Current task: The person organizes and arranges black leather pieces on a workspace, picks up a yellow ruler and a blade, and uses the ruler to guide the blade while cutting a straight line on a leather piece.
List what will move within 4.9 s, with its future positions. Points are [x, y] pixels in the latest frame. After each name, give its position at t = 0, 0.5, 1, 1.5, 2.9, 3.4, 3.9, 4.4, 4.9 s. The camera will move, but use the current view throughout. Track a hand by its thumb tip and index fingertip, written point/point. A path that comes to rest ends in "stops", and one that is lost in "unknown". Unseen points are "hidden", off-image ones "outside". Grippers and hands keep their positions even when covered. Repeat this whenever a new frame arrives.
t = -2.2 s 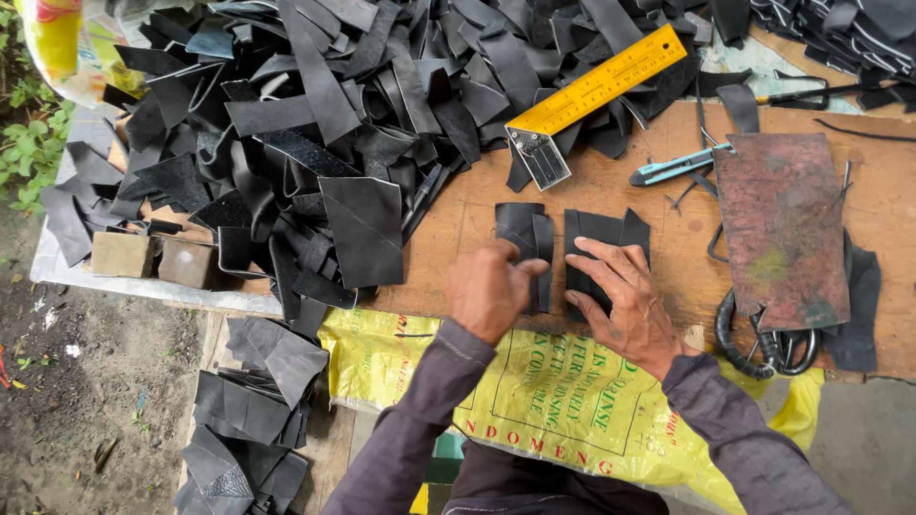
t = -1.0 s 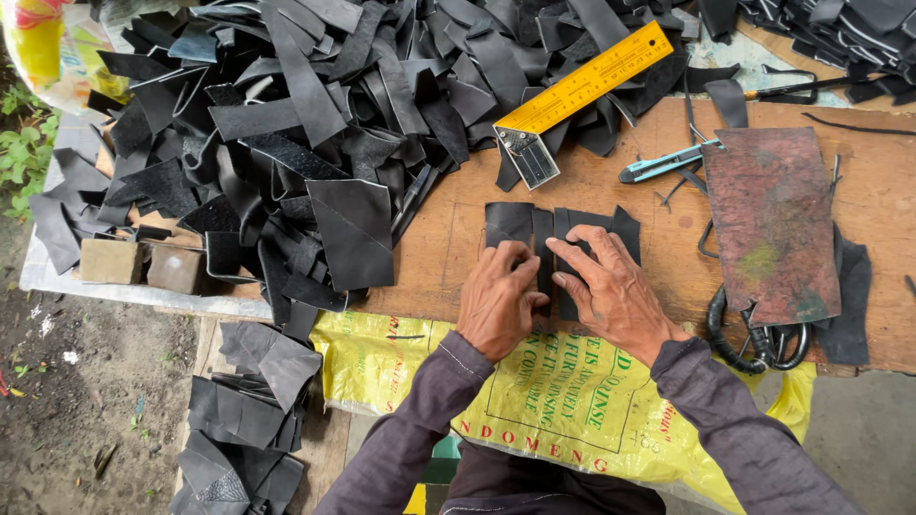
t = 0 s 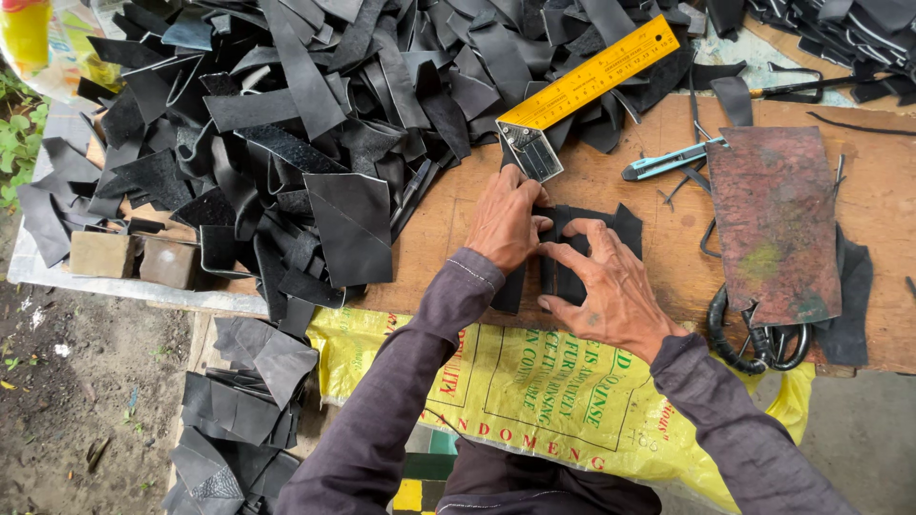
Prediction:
wide black leather patch with diagonal seam: [351, 227] [351, 227] [351, 227] [351, 227] [351, 227] [351, 227] [351, 227] [357, 228] [431, 264]
tapered black leather patch: [508, 290] [508, 290] [508, 290] [508, 290] [518, 264] stops
left hand: [542, 222]/[539, 201] [541, 222]/[535, 208] [538, 219]/[535, 205] [541, 216]/[537, 207] [519, 293]/[504, 289] [518, 291]/[499, 270] [519, 288]/[501, 272] [371, 248]/[341, 232] [420, 258]/[418, 221]
right hand: [546, 305]/[542, 248] [547, 308]/[548, 260] [557, 291]/[554, 265] [550, 304]/[550, 265] [549, 301]/[543, 249] [548, 297]/[544, 249] [550, 296]/[531, 254] stops

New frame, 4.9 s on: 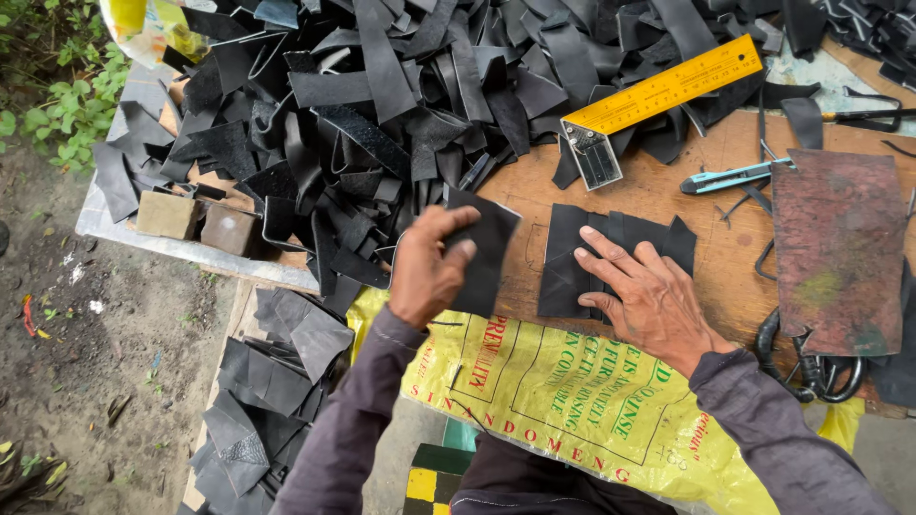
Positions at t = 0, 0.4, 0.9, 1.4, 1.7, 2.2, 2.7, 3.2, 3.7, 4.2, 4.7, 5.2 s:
wide black leather patch with diagonal seam: [478, 253] [515, 253] [517, 252] [383, 181] [445, 206] [511, 241] [518, 241] [498, 216] [489, 218] stops
left hand: [468, 246]/[470, 210] [521, 264]/[507, 200] [521, 263]/[512, 197] [382, 176]/[366, 125] [433, 200]/[431, 159] [502, 252]/[499, 195] [511, 262]/[507, 195] [471, 218]/[479, 181] [555, 226]/[562, 202] [551, 281]/[541, 284] [559, 270]/[549, 293] [564, 279]/[545, 290]
right hand: [583, 304]/[580, 255] [583, 305]/[579, 254] [583, 303]/[580, 253] [585, 300]/[583, 250] [586, 298]/[582, 250] [582, 299]/[579, 250] [582, 300]/[579, 251] [586, 298]/[583, 247] [587, 296]/[602, 260] [594, 289]/[600, 257] stops

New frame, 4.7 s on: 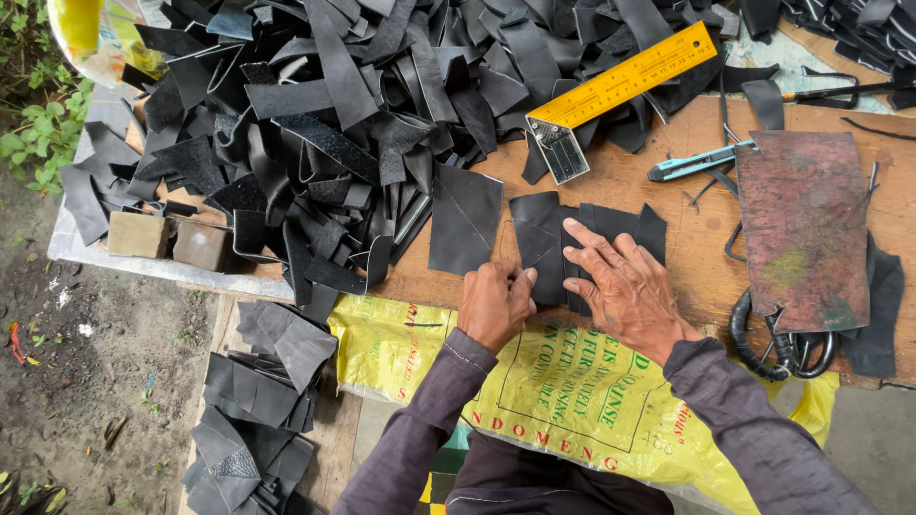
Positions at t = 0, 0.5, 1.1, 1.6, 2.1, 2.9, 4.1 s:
tapered black leather patch: [538, 248] [542, 250] [496, 347] [636, 408] [751, 242] [773, 249] [773, 249]
left hand: [534, 268]/[526, 293] [540, 277]/[523, 289] [488, 387]/[477, 405] [586, 465]/[569, 469] [546, 340]/[542, 328] [579, 313]/[571, 249] [481, 262]/[438, 252]
right hand: [569, 286]/[573, 255] [572, 285]/[573, 253] [629, 291]/[624, 265] [622, 437]/[621, 389] [749, 266]/[758, 245] [594, 301]/[588, 255] [738, 274]/[821, 213]

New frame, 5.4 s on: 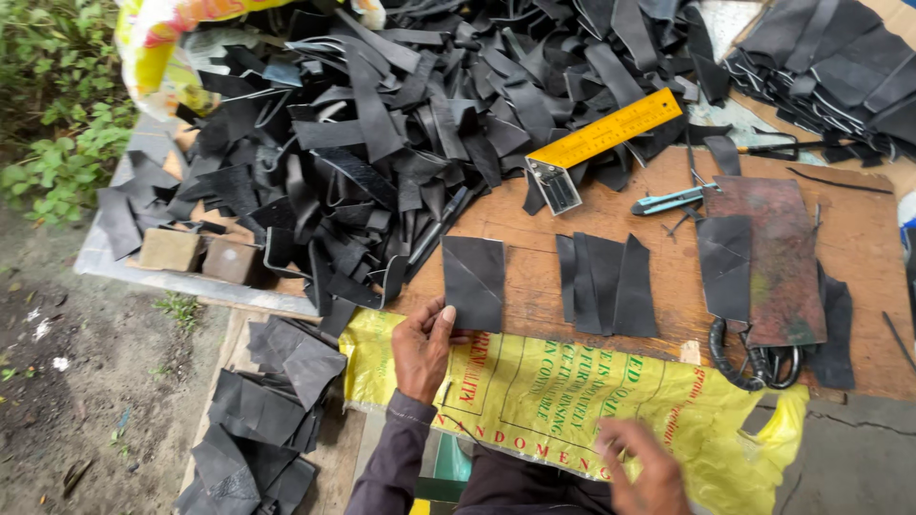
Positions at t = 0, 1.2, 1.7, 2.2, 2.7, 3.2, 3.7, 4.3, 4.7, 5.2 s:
wide black leather patch with diagonal seam: [474, 283] [476, 285] [506, 302] [558, 337] [572, 302] [568, 288] [569, 287] [602, 275] [689, 300] [526, 359]
left hand: [450, 309]/[451, 295] [461, 316]/[456, 303] [481, 333]/[481, 326] [520, 357]/[518, 351] [549, 294]/[535, 240] [550, 269]/[548, 243] [553, 271]/[550, 244] [575, 260]/[576, 233] [540, 256]/[538, 246] [488, 364]/[487, 343]
right hand: [603, 447]/[602, 428] [602, 475]/[601, 455] [606, 415]/[596, 396] [596, 370]/[600, 332] [586, 366]/[578, 348] [620, 385]/[620, 368] [618, 388]/[615, 373] [678, 346]/[675, 320] [708, 324]/[721, 299] [538, 375]/[536, 336]

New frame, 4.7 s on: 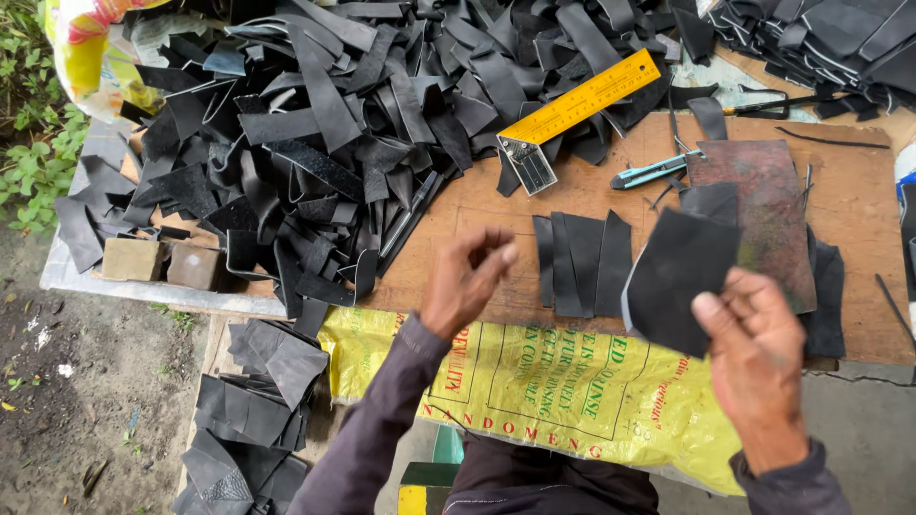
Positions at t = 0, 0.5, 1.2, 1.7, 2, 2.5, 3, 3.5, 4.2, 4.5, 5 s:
wide black leather patch with diagonal seam: [680, 280] [517, 352] [353, 415] [387, 406] [512, 409] [757, 280] [743, 270] stops
narrow curved black leather strip: [544, 259] [544, 259] [544, 259] [544, 259] [544, 259] [544, 259] [544, 259] [567, 276] [489, 218] [484, 232] [484, 232]
narrow straight black leather strip: [563, 263] [563, 263] [563, 263] [563, 263] [563, 263] [563, 263] [563, 263] [584, 276] [521, 235] [519, 212] [519, 212]
flared black leather patch: [295, 366] [295, 366] [281, 368] [240, 368] [351, 364] [575, 281] [652, 281] [630, 291] [619, 292] [540, 266] [570, 279]
left hand: [518, 248]/[517, 237] [475, 362]/[473, 340] [287, 367]/[242, 353] [228, 363]/[205, 349] [331, 337]/[328, 301] [568, 270]/[564, 243] [551, 230]/[548, 215] [578, 254]/[565, 227] [502, 219]/[487, 196] [539, 281]/[534, 251] [565, 293]/[559, 252]
right hand: [700, 306]/[713, 277] [529, 368]/[526, 327] [353, 428]/[350, 392] [386, 420]/[385, 376] [522, 421]/[536, 366] [769, 295]/[804, 261] [666, 291]/[670, 263] [649, 300]/[651, 274] [637, 306]/[645, 275] [640, 274]/[639, 260] [601, 289]/[600, 263]

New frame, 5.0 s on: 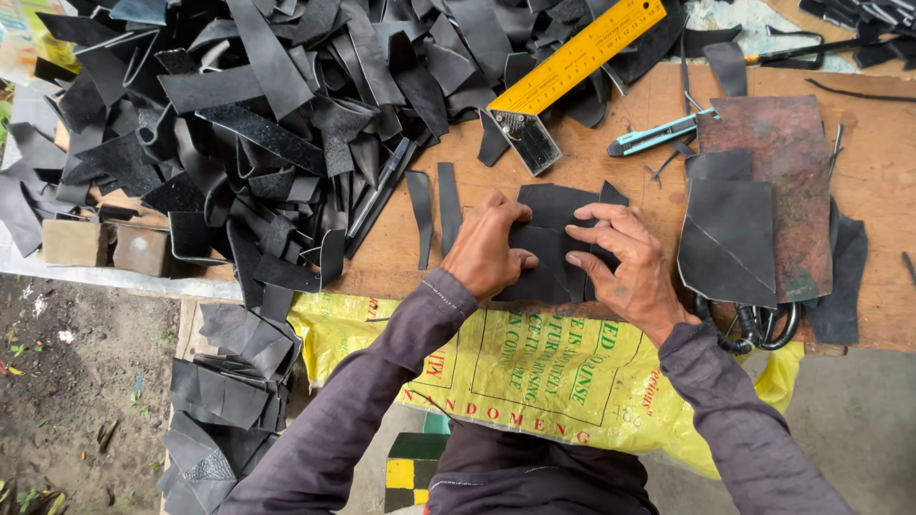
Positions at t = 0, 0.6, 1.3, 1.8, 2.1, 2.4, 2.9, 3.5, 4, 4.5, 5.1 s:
wide black leather patch with diagonal seam: [730, 240] [730, 240] [730, 240] [730, 240] [727, 243] [733, 255] [568, 264] [506, 224] [452, 230] [446, 225] [445, 229]
narrow straight black leather strip: [449, 209] [449, 209] [449, 209] [449, 209] [446, 237] [431, 207] [379, 234] stops
left hand: [533, 262]/[527, 216] [533, 260]/[526, 214] [436, 207]/[420, 184] [416, 241]/[389, 228] [464, 224]/[411, 186] [437, 225]/[415, 216] [362, 245]/[345, 220] [421, 245]/[411, 221] [424, 259]/[428, 266] [421, 256]/[427, 265] [417, 259]/[419, 273]
right hand: [573, 259]/[571, 230] [568, 296]/[565, 235] [568, 290]/[557, 237] [764, 281]/[789, 265] [724, 297]/[797, 254] [779, 282]/[798, 269] [588, 245]/[589, 190] [535, 182]/[543, 154] [489, 187]/[485, 169] [493, 180]/[482, 177] [495, 186]/[483, 186]

